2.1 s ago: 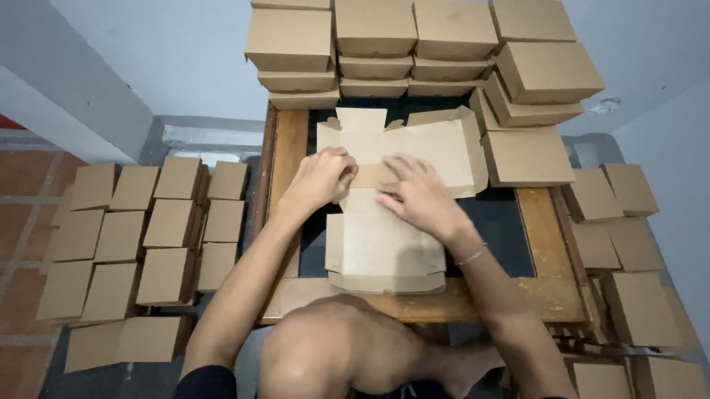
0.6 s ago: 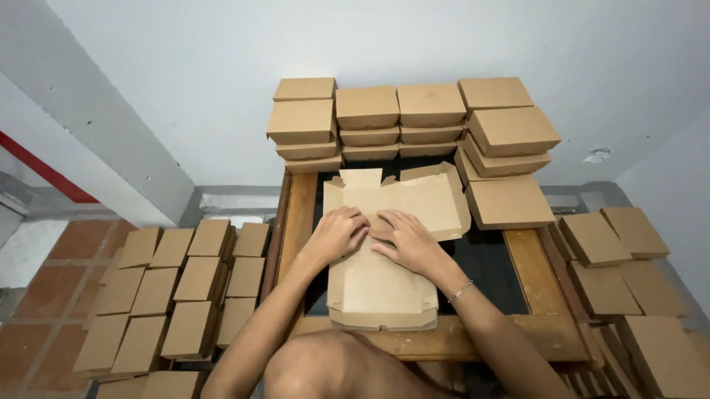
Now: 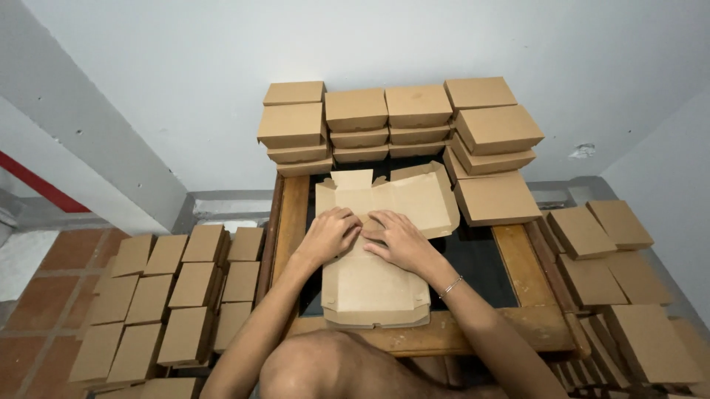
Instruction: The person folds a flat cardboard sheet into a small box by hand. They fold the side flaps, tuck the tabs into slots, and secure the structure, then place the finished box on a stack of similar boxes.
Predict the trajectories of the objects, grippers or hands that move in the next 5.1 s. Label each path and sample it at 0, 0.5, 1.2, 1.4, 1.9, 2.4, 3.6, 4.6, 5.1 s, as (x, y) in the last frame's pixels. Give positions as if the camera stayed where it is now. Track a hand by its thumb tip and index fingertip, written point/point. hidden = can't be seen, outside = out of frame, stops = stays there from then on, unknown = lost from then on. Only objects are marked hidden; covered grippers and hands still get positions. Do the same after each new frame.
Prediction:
brown cardboard box blank: (387, 205) (388, 204) (386, 199) (389, 204) (388, 203) (361, 207) (359, 205) (331, 206) (327, 204)
left hand: (357, 229)/(357, 227) (350, 232)/(352, 228) (356, 223)/(357, 215) (366, 229)/(364, 215) (364, 225)/(363, 224) (342, 231)/(347, 216) (348, 235)/(354, 236) (366, 248)/(355, 238) (354, 229)/(352, 233)
right hand: (366, 248)/(364, 237) (363, 246)/(363, 238) (388, 243)/(384, 225) (388, 235)/(392, 238) (388, 230)/(388, 230) (371, 240)/(370, 239) (392, 230)/(378, 242) (378, 241)/(378, 241) (399, 246)/(396, 211)

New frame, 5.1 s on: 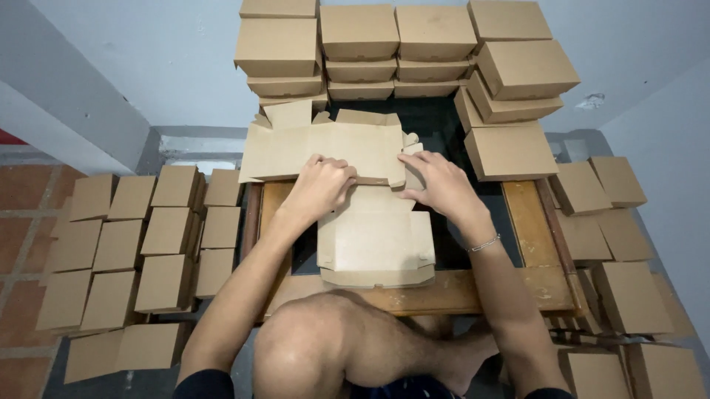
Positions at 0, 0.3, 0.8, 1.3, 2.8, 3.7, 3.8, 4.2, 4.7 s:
left hand: (354, 180)/(351, 183) (363, 185)/(361, 190) (359, 183)/(359, 185) (350, 187)/(352, 191) (362, 190)/(359, 193) (368, 192)/(372, 189) (367, 194)/(373, 190) (368, 194)/(371, 192) (265, 186)/(265, 182)
right hand: (404, 200)/(401, 161) (396, 201)/(396, 175) (400, 195)/(395, 184) (361, 204)/(362, 192) (386, 189)/(381, 185) (396, 190)/(378, 198) (397, 190)/(378, 200) (401, 189)/(382, 197) (403, 169)/(397, 168)

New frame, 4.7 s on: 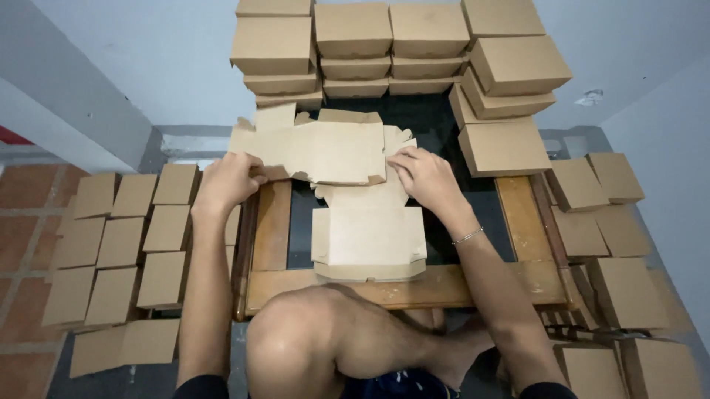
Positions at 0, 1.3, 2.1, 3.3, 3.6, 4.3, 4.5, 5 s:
brown cardboard box blank: (309, 150) (337, 131) (313, 136) (325, 153) (334, 158) (330, 154) (331, 150) (332, 147)
left hand: (260, 183)/(260, 179) (370, 103)/(361, 111) (343, 117)/(335, 128) (366, 148)/(367, 153) (373, 152)/(382, 157) (373, 155)/(379, 153) (371, 148)/(377, 152) (373, 152)/(374, 150)
right hand: (397, 166)/(391, 165) (398, 151)/(393, 153) (389, 166)/(377, 158) (397, 146)/(390, 139) (393, 150)/(399, 137) (382, 148)/(382, 133) (379, 150)/(382, 130) (380, 149)/(388, 140)

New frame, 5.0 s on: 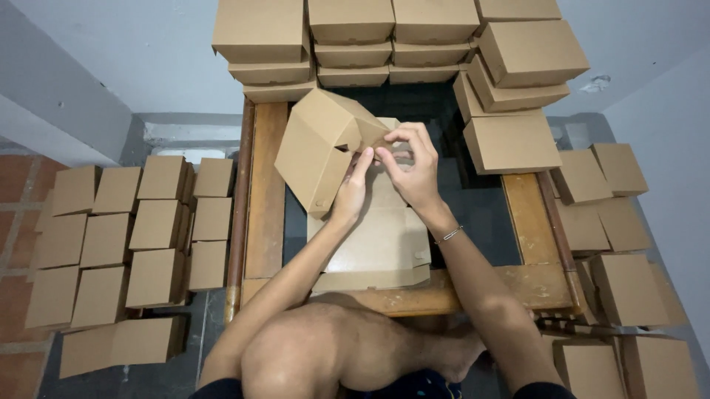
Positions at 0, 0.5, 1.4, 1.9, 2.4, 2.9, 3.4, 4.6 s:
brown cardboard box blank: (326, 144) (329, 134) (329, 138) (334, 122) (330, 124) (329, 139) (396, 177) (378, 192)
left hand: (370, 148)/(371, 145) (373, 151)/(369, 152) (373, 152)/(366, 155) (358, 146)/(369, 155) (358, 141)/(370, 148) (381, 178)/(373, 183) (374, 173)/(391, 169) (370, 144)/(381, 142)
right hand: (379, 146)/(387, 136) (385, 139)/(395, 140) (397, 135)/(392, 154) (382, 147)/(389, 156) (373, 161)/(385, 159) (404, 138)/(393, 164) (445, 133)/(414, 112) (412, 160)/(396, 124)

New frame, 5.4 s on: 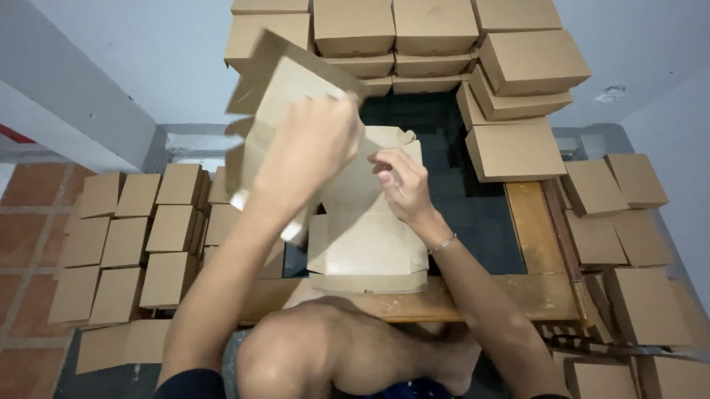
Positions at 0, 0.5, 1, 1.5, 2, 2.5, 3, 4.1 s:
brown cardboard box blank: (286, 127) (317, 177) (315, 181) (314, 178) (314, 179) (315, 187) (314, 186) (311, 183)
left hand: (345, 118)/(340, 119) (378, 158)/(376, 159) (384, 172)/(376, 162) (375, 167)/(373, 160) (379, 173)/(374, 161) (366, 164)/(364, 156) (368, 164)/(364, 151) (372, 171)/(375, 155)
right hand: (379, 172)/(369, 158) (389, 138)/(382, 162) (381, 150)/(381, 163) (377, 155)/(382, 158) (381, 153)/(382, 161) (376, 157)/(385, 160) (375, 156)/(387, 160) (369, 156)/(365, 139)

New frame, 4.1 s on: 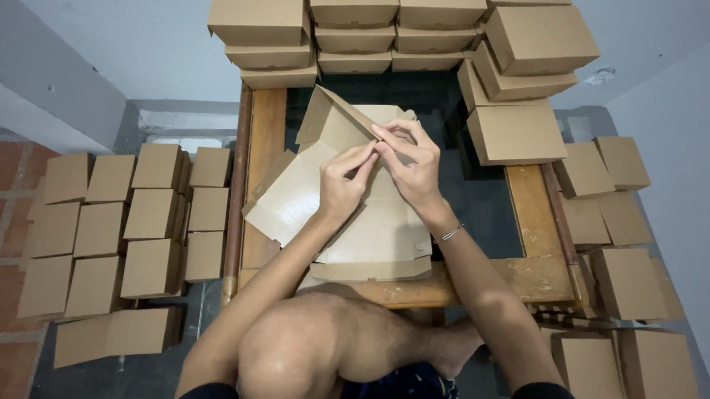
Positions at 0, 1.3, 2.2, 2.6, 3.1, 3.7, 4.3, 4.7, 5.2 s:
brown cardboard box blank: (313, 170) (314, 174) (327, 177) (329, 174) (362, 155) (340, 166) (331, 165) (347, 158) (360, 161)
left hand: (376, 156)/(380, 140) (376, 160)/(382, 148) (318, 111)/(307, 75) (317, 92)/(310, 78) (337, 117)/(330, 102) (342, 130)/(351, 142) (344, 126)/(353, 126) (345, 131)/(344, 144) (366, 144)/(369, 143)
right hand: (374, 141)/(371, 122) (376, 148)/(379, 122) (403, 134)/(396, 119) (406, 127)/(399, 109) (406, 129)/(392, 114) (373, 150)/(380, 127) (356, 169)/(370, 128) (367, 167)/(374, 128) (387, 144)/(374, 131)

